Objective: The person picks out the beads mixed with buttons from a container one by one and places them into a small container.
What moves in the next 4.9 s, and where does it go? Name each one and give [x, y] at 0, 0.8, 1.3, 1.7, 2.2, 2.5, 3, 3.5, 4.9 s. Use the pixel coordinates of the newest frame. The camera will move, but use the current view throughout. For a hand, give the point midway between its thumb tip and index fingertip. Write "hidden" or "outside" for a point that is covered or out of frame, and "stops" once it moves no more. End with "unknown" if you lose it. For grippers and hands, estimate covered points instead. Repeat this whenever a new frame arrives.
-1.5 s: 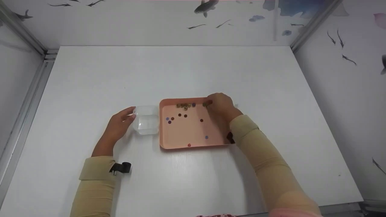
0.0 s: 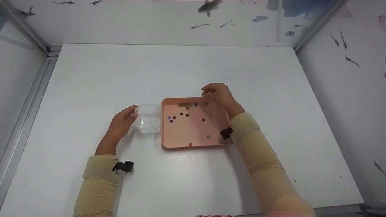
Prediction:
green glass bead: [203, 93] [193, 92] [182, 92] [174, 94] [165, 97] [161, 100] [154, 104] [151, 108] [147, 115]
right hand: [205, 94] [196, 91] [184, 93] [177, 94] [169, 98] [164, 100] [157, 105] [155, 109] [151, 116]

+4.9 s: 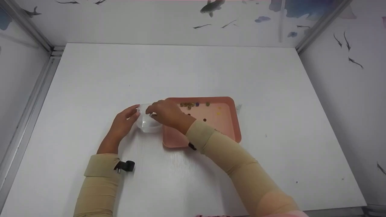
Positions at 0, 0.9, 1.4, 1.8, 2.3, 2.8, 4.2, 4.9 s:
right hand: [153, 116] [149, 108] unknown

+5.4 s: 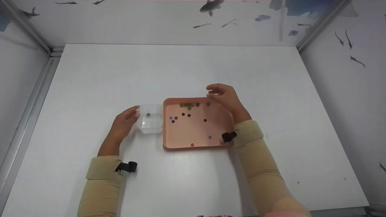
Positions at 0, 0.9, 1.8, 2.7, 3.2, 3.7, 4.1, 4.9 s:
right hand: [210, 92] [211, 101] [211, 105] [210, 105] [209, 106] [208, 104] stops

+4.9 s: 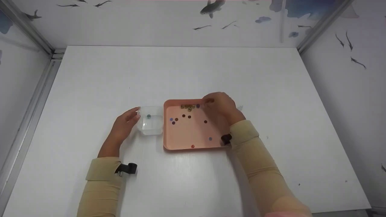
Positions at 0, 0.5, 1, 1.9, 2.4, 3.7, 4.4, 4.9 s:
green glass bead: [204, 102] [205, 99] [204, 96] [197, 93] [188, 93] [160, 104] [152, 111] [150, 115]
right hand: [207, 104] [208, 100] [208, 96] [200, 93] [192, 93] [163, 103] [155, 112] [154, 116]

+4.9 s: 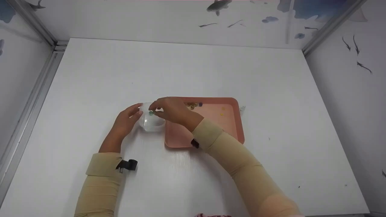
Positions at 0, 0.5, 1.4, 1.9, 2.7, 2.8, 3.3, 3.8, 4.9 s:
green glass bead: [153, 112] [152, 114] [148, 118] [146, 121] stops
right hand: [156, 113] [156, 116] [152, 110] [158, 105] [179, 97] [181, 96] [194, 92] [199, 90] [204, 95]

